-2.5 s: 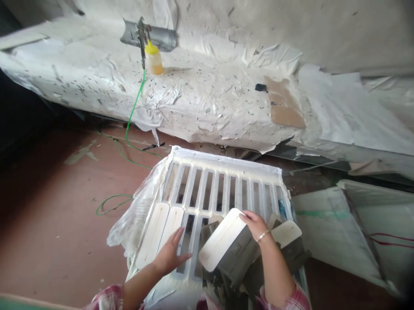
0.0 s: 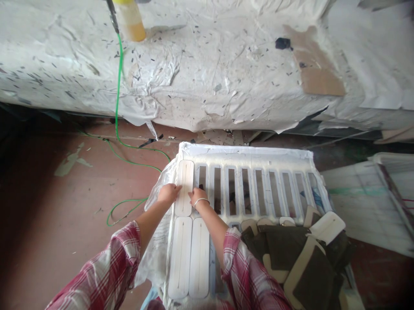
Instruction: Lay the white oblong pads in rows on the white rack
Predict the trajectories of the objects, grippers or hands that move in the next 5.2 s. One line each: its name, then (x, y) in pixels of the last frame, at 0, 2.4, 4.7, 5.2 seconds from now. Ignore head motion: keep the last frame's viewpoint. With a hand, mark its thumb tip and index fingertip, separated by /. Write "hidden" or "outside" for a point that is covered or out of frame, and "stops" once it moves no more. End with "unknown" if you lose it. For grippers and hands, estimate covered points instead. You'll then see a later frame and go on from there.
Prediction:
white oblong pad with olive fabric: hidden hidden (211, 178) (209, 191)
left hand: (181, 186)/(176, 195) (185, 196)/(186, 180) (208, 179)/(207, 177) (204, 193)/(201, 199)

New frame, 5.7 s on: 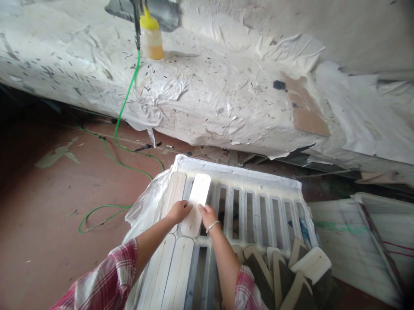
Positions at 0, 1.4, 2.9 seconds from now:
left hand: (191, 207)/(186, 212) (181, 201)/(179, 189) (192, 257)/(190, 239)

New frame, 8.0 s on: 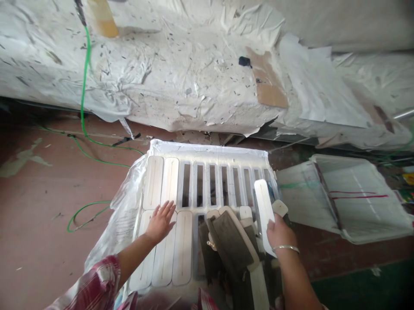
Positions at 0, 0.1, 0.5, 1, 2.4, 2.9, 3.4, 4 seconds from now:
white oblong pad with olive fabric: hidden hidden (197, 187) (185, 175) (184, 174) stops
left hand: (173, 222)/(175, 207) (172, 215)/(174, 200) (171, 213)/(174, 197) (175, 200)/(176, 195) (181, 191)/(179, 196) stops

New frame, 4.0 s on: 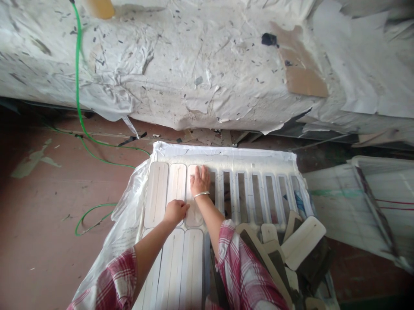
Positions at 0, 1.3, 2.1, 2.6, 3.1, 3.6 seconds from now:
white oblong pad with olive fabric: (196, 196) (249, 223) stops
white oblong pad with olive fabric: (259, 263) (262, 280) (248, 295) (206, 242) (214, 193) (212, 198)
left hand: (187, 205)/(185, 214) (192, 211)/(193, 180) (246, 288)/(239, 263) (202, 230)/(199, 230) (211, 185)/(206, 193) (210, 194)/(207, 201)
right hand: (192, 176)/(196, 167) (229, 303)/(228, 284) unknown

